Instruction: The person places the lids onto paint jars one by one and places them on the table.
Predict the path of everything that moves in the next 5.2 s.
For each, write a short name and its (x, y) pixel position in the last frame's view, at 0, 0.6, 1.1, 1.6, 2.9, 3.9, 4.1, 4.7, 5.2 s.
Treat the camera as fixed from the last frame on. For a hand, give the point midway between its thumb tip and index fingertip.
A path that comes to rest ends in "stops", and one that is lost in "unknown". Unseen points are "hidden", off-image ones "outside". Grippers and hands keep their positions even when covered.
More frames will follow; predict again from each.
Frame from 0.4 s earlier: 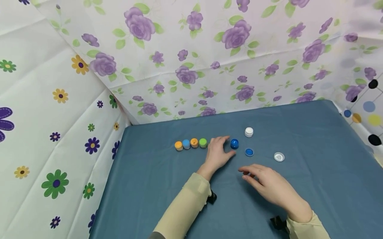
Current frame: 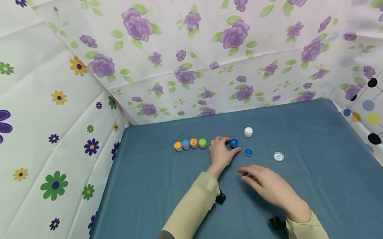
dark blue paint jar: (234, 143) (224, 144) (208, 162) (204, 167) (206, 168) (204, 168) (204, 168) (207, 171) (209, 171)
dark blue jar lid: (249, 152) (249, 152) (249, 152) (249, 152) (248, 152) (222, 165) (218, 167) (214, 168) (214, 170)
left hand: (232, 142) (224, 142) (207, 156) (201, 159) (202, 166) (200, 166) (200, 166) (203, 167) (205, 167)
right hand: (236, 173) (237, 172) (239, 170) (243, 158) (241, 151) (216, 163) (213, 165) (210, 167) (210, 168)

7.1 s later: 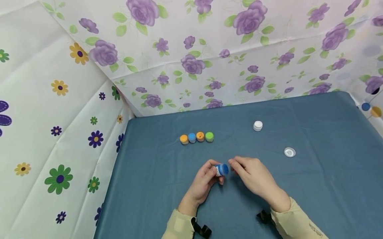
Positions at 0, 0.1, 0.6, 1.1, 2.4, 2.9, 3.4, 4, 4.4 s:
right hand: (227, 165) (225, 161) (218, 168) (220, 168) (217, 168) (219, 169) (224, 172) (219, 167) (220, 169)

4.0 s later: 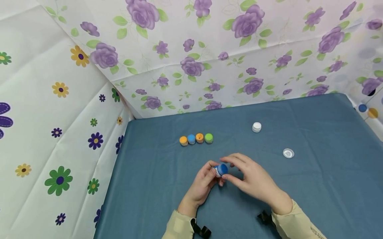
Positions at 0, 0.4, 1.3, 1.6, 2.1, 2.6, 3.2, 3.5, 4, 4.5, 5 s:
dark blue paint jar: (220, 171) (220, 172) (221, 172) (220, 172) (223, 175) (219, 163) (219, 139) stops
dark blue jar lid: (224, 169) (224, 170) (225, 170) (225, 170) (228, 172) (220, 160) (220, 137) stops
left hand: (215, 167) (216, 168) (217, 169) (219, 171) (223, 172) (221, 159) (219, 136) (218, 135) (233, 130) (255, 126) (254, 126)
right hand: (218, 168) (219, 170) (220, 168) (220, 168) (223, 171) (240, 163) (250, 161) (250, 161) (255, 159) (274, 155) (275, 154)

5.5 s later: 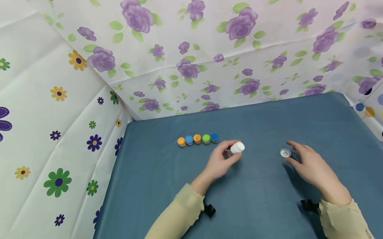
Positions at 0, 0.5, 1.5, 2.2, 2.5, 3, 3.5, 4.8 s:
white paint jar: (238, 148) (218, 161) (224, 168) (225, 172) stops
white jar lid: (285, 153) (284, 153) (243, 164) (230, 171) (231, 172) stops
left hand: (237, 146) (218, 156) (219, 164) (221, 166) (223, 169) (223, 169) (221, 167) (221, 168)
right hand: (280, 149) (276, 151) (239, 161) (226, 169) (227, 171) (228, 169) (228, 171) (234, 174)

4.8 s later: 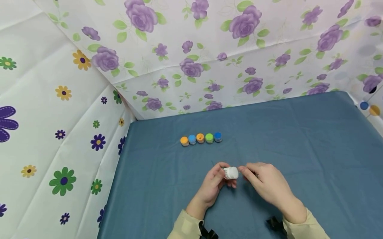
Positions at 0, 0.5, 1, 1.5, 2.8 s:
white paint jar: (229, 173) (228, 173) (228, 173) (231, 176) (237, 180)
left hand: (224, 167) (224, 167) (224, 167) (227, 172) (240, 176)

